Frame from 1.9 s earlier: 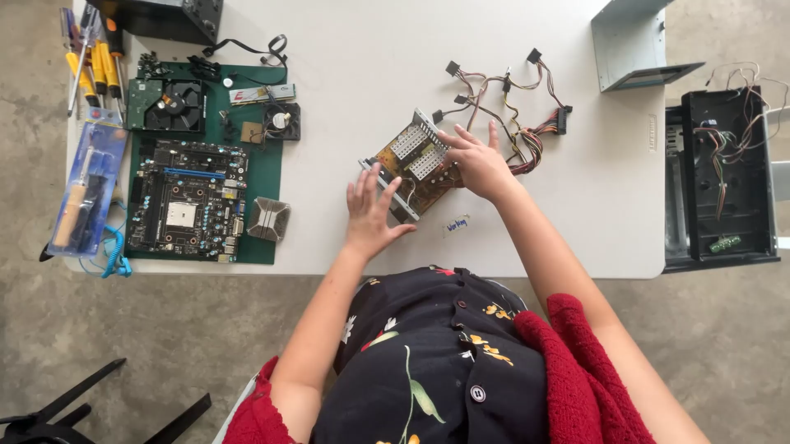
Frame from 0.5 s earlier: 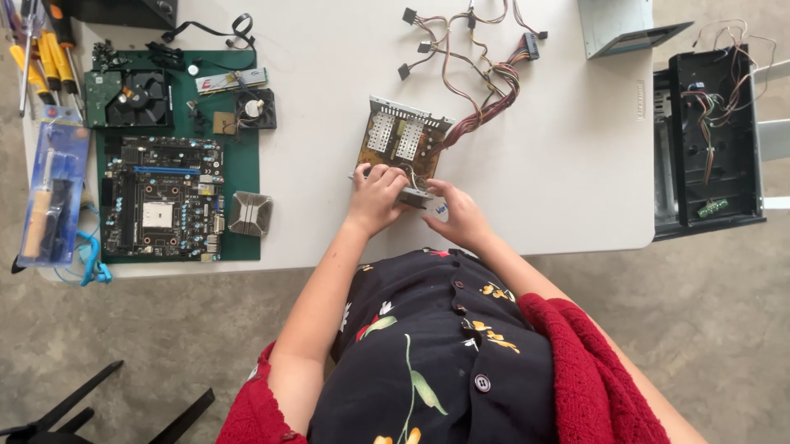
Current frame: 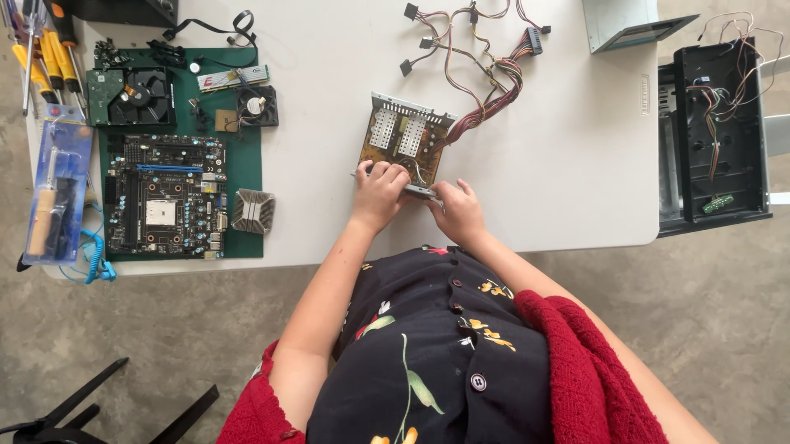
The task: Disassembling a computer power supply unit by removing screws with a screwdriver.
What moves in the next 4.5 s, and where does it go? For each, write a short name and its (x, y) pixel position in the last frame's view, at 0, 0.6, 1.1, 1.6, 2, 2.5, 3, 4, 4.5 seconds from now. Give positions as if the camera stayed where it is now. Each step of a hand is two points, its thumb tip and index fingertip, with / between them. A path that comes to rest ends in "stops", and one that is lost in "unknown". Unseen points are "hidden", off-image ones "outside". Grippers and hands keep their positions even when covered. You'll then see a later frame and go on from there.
open power supply unit with cable bundle: (404, 147) (403, 145) (403, 140) (406, 139) (412, 138) (411, 141) (407, 142) (403, 133) (404, 126)
left hand: (412, 198)/(406, 182) (408, 193)/(406, 182) (351, 215)/(353, 192) (168, 131)/(158, 115) (78, 58)/(84, 55) (146, 51)/(147, 46) (130, 39)/(130, 41) (360, 212)/(355, 212) (155, 160)/(160, 160)
right hand: (427, 202)/(431, 189) (429, 197)/(434, 188) (439, 190)/(444, 184) (446, 187)/(449, 178) (452, 190)/(457, 176) (456, 195)/(457, 180) (450, 194)/(454, 180) (444, 185)/(449, 163) (437, 226)/(451, 201)

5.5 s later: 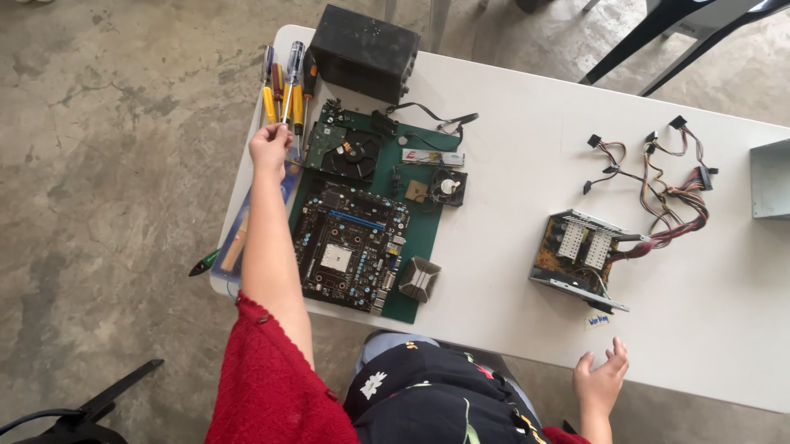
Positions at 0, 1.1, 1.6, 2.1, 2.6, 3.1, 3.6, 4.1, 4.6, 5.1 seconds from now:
long screwdriver with clear and black handle: (290, 89) (576, 356) (600, 363) (597, 357) stops
left hand: (285, 122)/(285, 122) (549, 359)/(540, 353) (592, 292)/(587, 292) (603, 303)/(595, 303) (593, 301)/(584, 301) (595, 296)/(583, 298) (587, 291)/(584, 294) stops
right hand: (591, 355)/(617, 339) (576, 360)/(583, 344) (589, 390)/(597, 384) (590, 382)/(597, 378) (586, 381)/(592, 376) (587, 382)/(593, 375) (580, 385)/(584, 375) stops

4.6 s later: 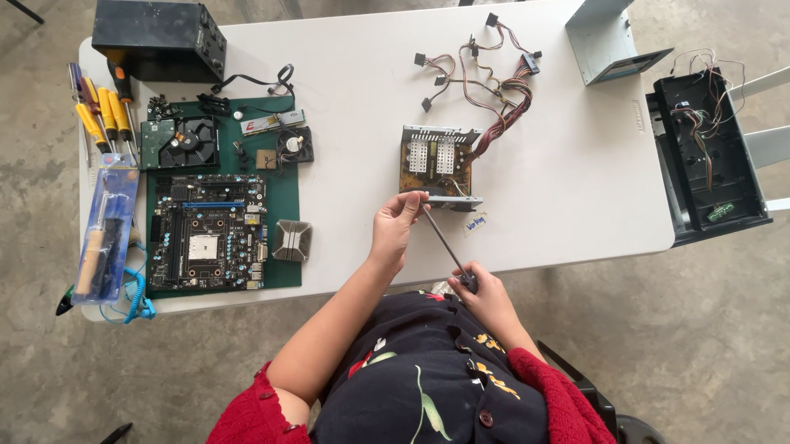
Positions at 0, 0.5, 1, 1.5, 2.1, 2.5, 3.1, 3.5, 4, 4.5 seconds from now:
long screwdriver with clear and black handle: (452, 254) (451, 254) (480, 258) (497, 275) (490, 268) (491, 264) (489, 263) (488, 267) (485, 273) (482, 273)
left hand: (416, 192)/(423, 195) (414, 196)/(419, 197) (464, 230)/(444, 193) (464, 213)/(475, 199) (464, 211)/(473, 201) stops
right hand: (449, 282)/(454, 275) (451, 283)/(455, 276) (477, 287)/(478, 273) (498, 305)/(502, 292) (491, 294)/(494, 283) (491, 295)/(493, 284) (489, 292)/(495, 280) (492, 294)/(493, 284) (494, 292)/(480, 298) (495, 288)/(479, 294)

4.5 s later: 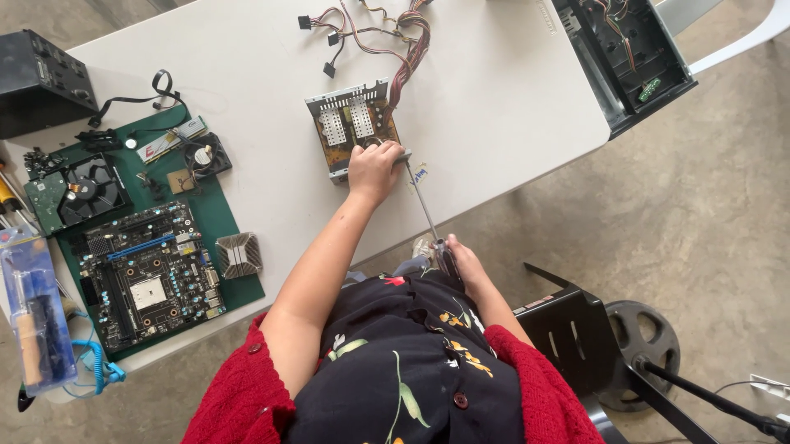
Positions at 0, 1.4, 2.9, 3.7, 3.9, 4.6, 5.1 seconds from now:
right hand: (446, 234)/(436, 244) (438, 262)/(455, 255) (435, 261)/(453, 252) (443, 248)/(453, 245) (448, 242)/(445, 251) (462, 232)/(444, 239) (464, 239)/(448, 240)

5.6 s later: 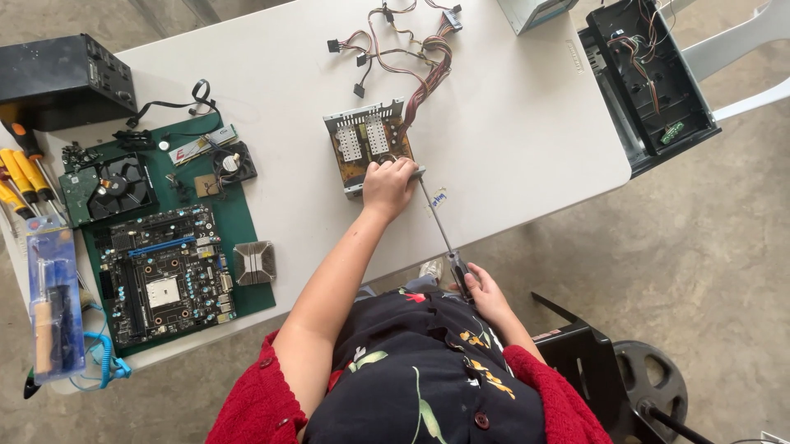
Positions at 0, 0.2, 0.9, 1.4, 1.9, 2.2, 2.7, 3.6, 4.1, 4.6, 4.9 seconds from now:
open power supply unit with cable bundle: (372, 148) (370, 148) (370, 147) (367, 147) (368, 147) (371, 147) (370, 147) (371, 146) (382, 158) (390, 196) (388, 189)
long screwdriver with clear and black handle: (446, 239) (445, 237) (445, 237) (444, 234) (445, 236) (445, 240) (445, 238) (444, 231) (465, 240) (531, 229) (519, 210)
left hand: (413, 181)/(415, 169) (414, 180)/(414, 168) (415, 180)/(415, 169) (413, 178)/(413, 168) (413, 179)/(412, 168) (414, 178)/(413, 169) (402, 184)/(415, 166) (393, 190)/(401, 167) (396, 158)/(403, 148) (400, 183)/(414, 177) (391, 171)/(398, 154)
right hand: (465, 275)/(465, 264) (460, 274)/(465, 267) (451, 279)/(464, 275) (452, 270)/(458, 269) (450, 269)/(457, 264) (466, 255)/(458, 254) (458, 255)/(449, 255) (448, 259)/(452, 240) (482, 272)/(477, 243) (539, 269)/(541, 230) (522, 239)/(530, 212)

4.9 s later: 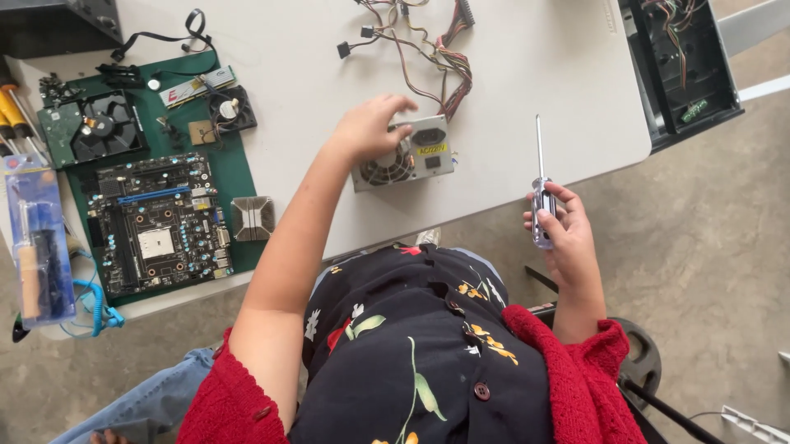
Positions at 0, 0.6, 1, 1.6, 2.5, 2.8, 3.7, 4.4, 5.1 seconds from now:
open power supply unit with cable bundle: (401, 150) (396, 139) (395, 138) (395, 137) (399, 135) (401, 134) (407, 151) (400, 139) (400, 136)
long screwdriver with clear and black handle: (542, 181) (519, 175) (510, 175) (503, 166) (468, 169) (465, 168) (443, 119) (424, 103) (423, 95)
left hand: (406, 130)/(416, 112) (420, 174)/(411, 121) (420, 172)/(410, 123) (413, 137)/(415, 121) (414, 128)/(419, 118) (415, 127)/(419, 116) (413, 150)/(411, 121) (408, 135)/(415, 121) (406, 135)/(417, 119)
right hand: (542, 212)/(553, 185) (524, 200)/(529, 178) (514, 199)/(520, 178) (500, 194)/(507, 171) (481, 189)/(478, 171) (483, 186)/(476, 170) (439, 150)/(442, 155) (433, 133)/(436, 152) (431, 131)/(436, 152)

